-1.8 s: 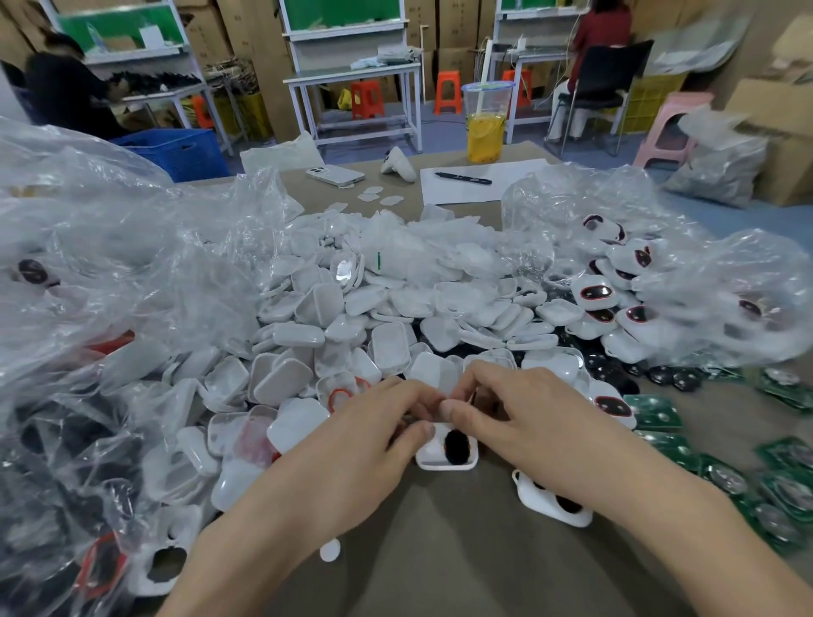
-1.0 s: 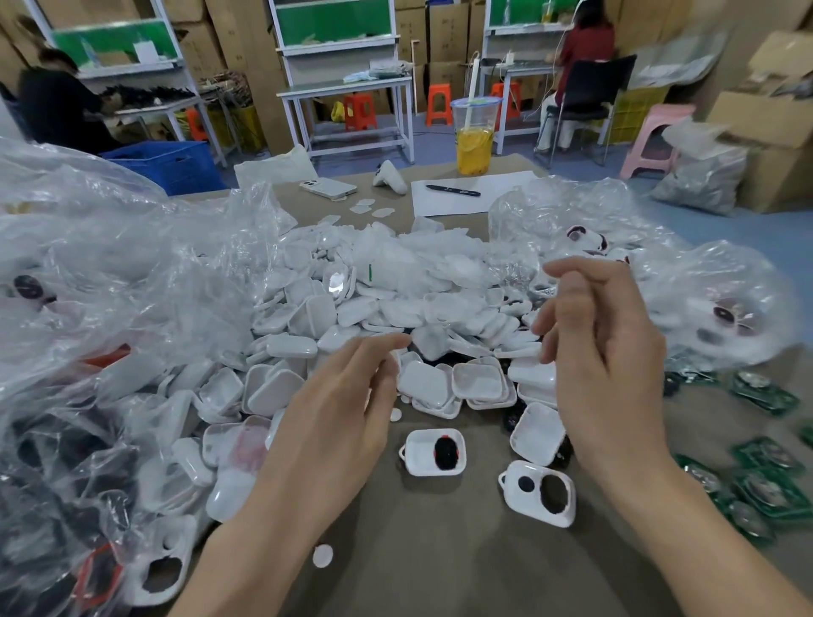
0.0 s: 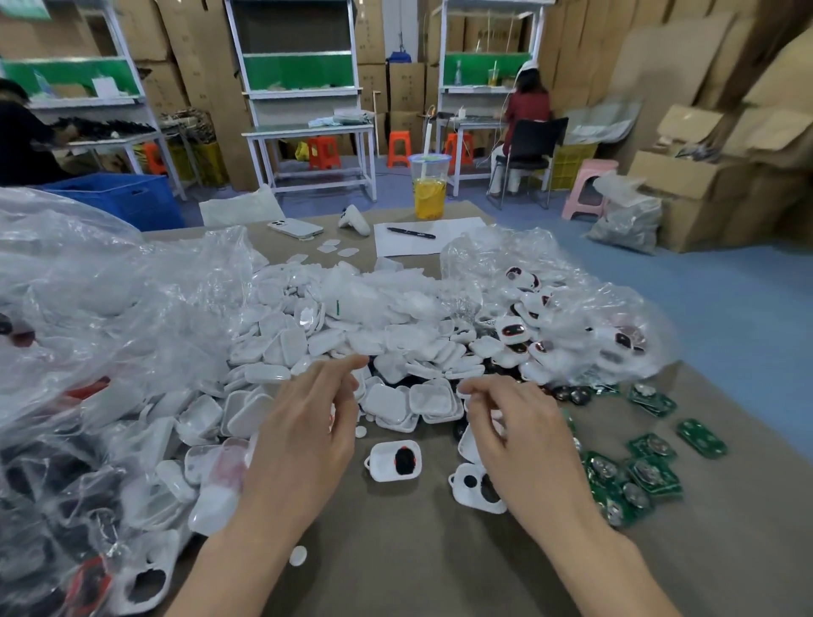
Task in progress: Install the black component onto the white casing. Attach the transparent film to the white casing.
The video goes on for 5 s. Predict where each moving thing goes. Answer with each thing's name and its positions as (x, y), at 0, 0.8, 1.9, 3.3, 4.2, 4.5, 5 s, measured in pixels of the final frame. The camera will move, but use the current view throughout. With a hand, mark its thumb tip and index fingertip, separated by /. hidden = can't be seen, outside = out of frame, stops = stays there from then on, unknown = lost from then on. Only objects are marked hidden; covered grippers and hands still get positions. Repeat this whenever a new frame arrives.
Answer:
left hand: (342, 392)/(362, 361) (333, 399)/(352, 380) (329, 390)/(348, 375) (356, 369)/(360, 368) (361, 369)/(369, 382) (353, 363)/(361, 376) (366, 382)/(363, 386)
right hand: (474, 399)/(459, 394) (430, 322)/(419, 300) (442, 301)/(423, 284) (391, 366)/(385, 357) (391, 367)/(387, 363) (403, 355)/(398, 355) (395, 364)/(388, 352)

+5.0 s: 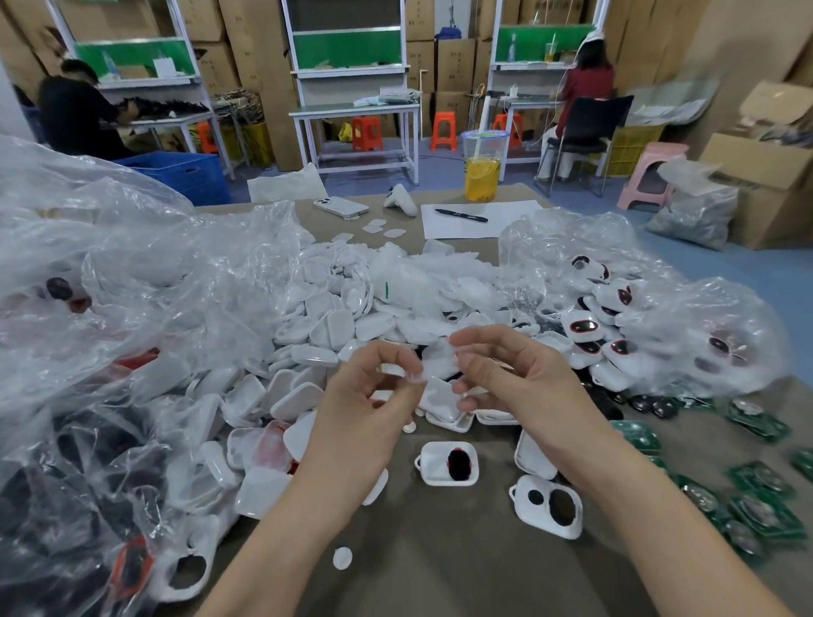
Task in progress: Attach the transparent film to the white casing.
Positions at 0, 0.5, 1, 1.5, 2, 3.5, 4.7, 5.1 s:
transparent film: (438, 360) (439, 380) (442, 368) (436, 369) (438, 373) (451, 462) stops
left hand: (421, 375)/(420, 380) (416, 372)/(429, 377) (419, 356)/(433, 361) (409, 360)/(416, 349) (419, 365)/(423, 349) (444, 434)/(449, 435) (460, 443)/(459, 415) (409, 468)/(418, 462)
right hand: (456, 357)/(449, 344) (454, 364)/(441, 347) (460, 357)/(450, 340) (458, 362)/(448, 343) (454, 364)/(446, 345) (466, 490)/(462, 453) (460, 492)/(465, 481) (461, 485)/(467, 477)

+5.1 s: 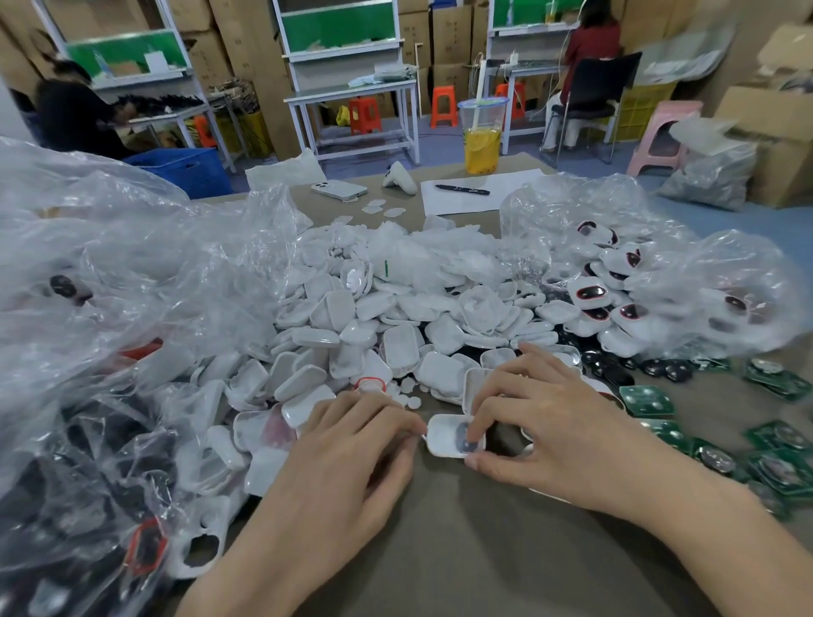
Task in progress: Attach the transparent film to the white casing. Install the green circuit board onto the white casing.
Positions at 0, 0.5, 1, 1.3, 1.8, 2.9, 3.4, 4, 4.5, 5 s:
green circuit board with coin battery: hidden hidden hidden hidden hidden (555, 331) (434, 343) (427, 344) (422, 348) (420, 344)
left hand: (412, 440)/(422, 434) (439, 445)/(442, 454) (397, 423)/(394, 401) (395, 414)/(395, 406) (386, 403)/(387, 406) (399, 356)/(415, 334) (410, 344)/(423, 328) (405, 340)/(421, 343) (393, 339)/(411, 355) (390, 333)/(405, 346)
right hand: (466, 455)/(472, 448) (459, 466)/(462, 435) (493, 374)/(468, 362) (495, 373)/(486, 358) (556, 354)/(548, 348) (565, 300)/(540, 318) (446, 329)/(428, 319) (441, 332)/(421, 318) (414, 348)/(408, 342) (413, 341)/(407, 336)

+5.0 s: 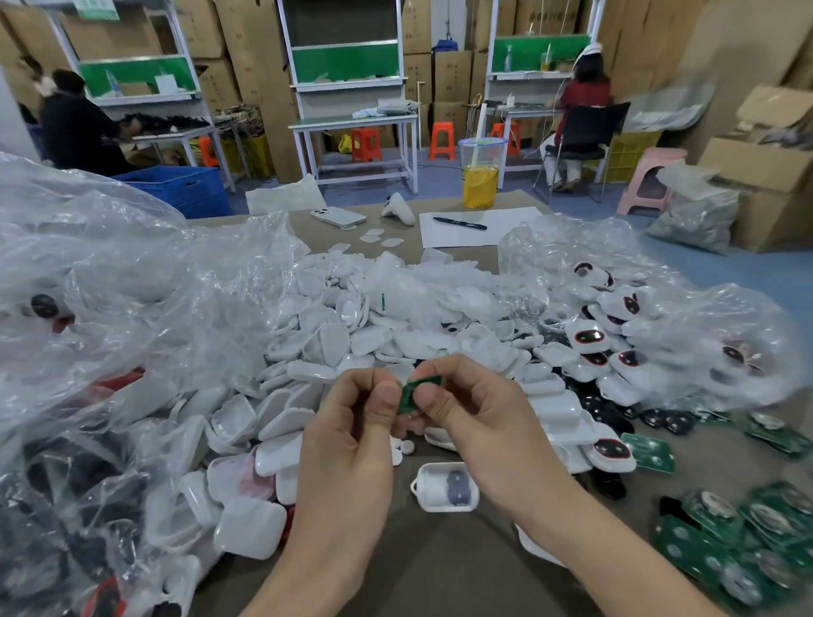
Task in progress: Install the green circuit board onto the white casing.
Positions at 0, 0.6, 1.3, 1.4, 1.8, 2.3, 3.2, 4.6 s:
green circuit board with coin battery: (419, 393) (468, 345) (427, 386) (426, 385) (425, 387) (415, 390) (412, 394) (430, 387)
left hand: (388, 381)/(404, 395) (335, 241)/(325, 206) (400, 378)/(425, 393) (397, 375)/(422, 392) (396, 376)/(421, 397) (397, 369)/(410, 401) (394, 390)/(398, 389) (434, 422)/(425, 381)
right hand: (412, 389)/(406, 384) (471, 344)/(460, 322) (449, 376)/(419, 355) (449, 373)/(418, 357) (450, 380)/(417, 363) (441, 382)/(411, 362) (434, 381)/(420, 369) (461, 357)/(421, 362)

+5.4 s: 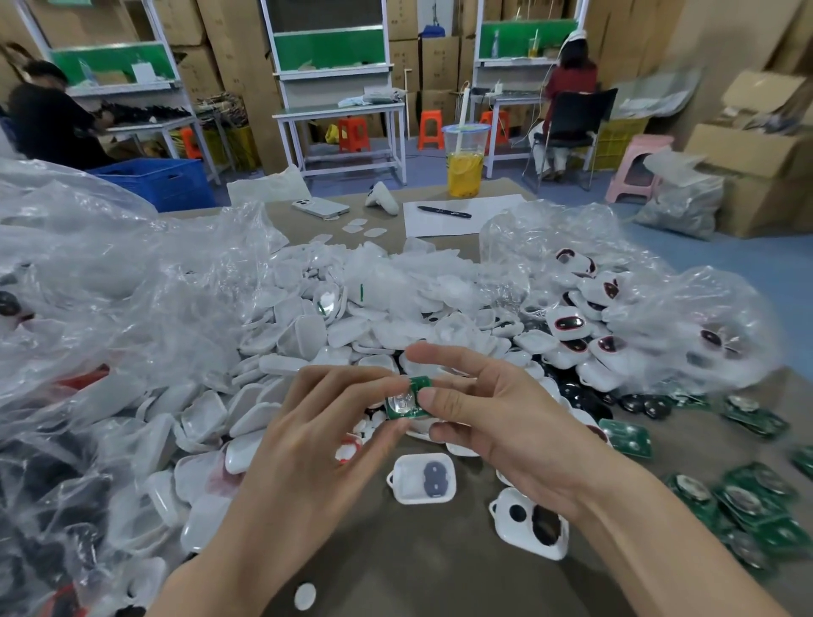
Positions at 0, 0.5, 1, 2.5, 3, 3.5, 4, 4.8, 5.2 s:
green circuit board with coin battery: (409, 398) (404, 412) (412, 453) (428, 476) stops
left hand: (404, 420)/(409, 382) (402, 431)/(398, 412) (405, 472)/(413, 460) (423, 488)/(428, 481) (425, 488)/(431, 478) (379, 440)/(391, 428) (382, 479)/(415, 480) (379, 462)/(404, 462) (386, 465)/(410, 457)
right hand: (418, 400)/(401, 357) (414, 410)/(400, 366) (457, 470)/(445, 432) (447, 503)/(436, 460) (441, 498)/(430, 468) (444, 501)/(436, 481) (443, 499)/(426, 482) (441, 501)/(427, 480) (443, 509)/(431, 484)

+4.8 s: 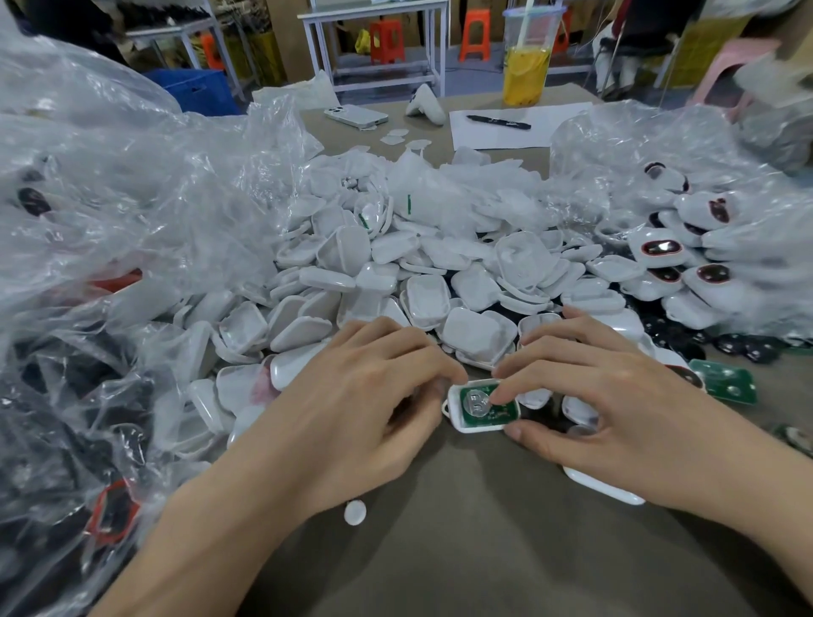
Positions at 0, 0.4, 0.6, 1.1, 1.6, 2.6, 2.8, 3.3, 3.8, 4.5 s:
white casing with loop and dark oval insert: (483, 406) (487, 408) (485, 407) (485, 407) (484, 406) (486, 408) (487, 396) (491, 380) (494, 373) (477, 417)
green circuit board with coin battery: (488, 405) (490, 408) (490, 408) (490, 406) (489, 406) (491, 406) (492, 396) (497, 378) (500, 372) (484, 416)
left hand: (438, 386)/(464, 388) (446, 389)/(471, 383) (418, 360)/(440, 336) (422, 368)/(449, 340) (422, 359)/(446, 333) (495, 436)/(491, 407) (489, 422)/(482, 396) (478, 396)/(476, 376) (484, 394)/(482, 379) (480, 445)/(480, 421)
right hand: (507, 431)/(489, 408) (509, 440)/(494, 412) (511, 441)/(497, 417) (511, 440)/(498, 414) (503, 429)/(472, 409) (511, 443)/(475, 367) (510, 432)/(477, 348) (519, 410)/(491, 314) (522, 413)/(506, 331) (575, 317)/(553, 291)

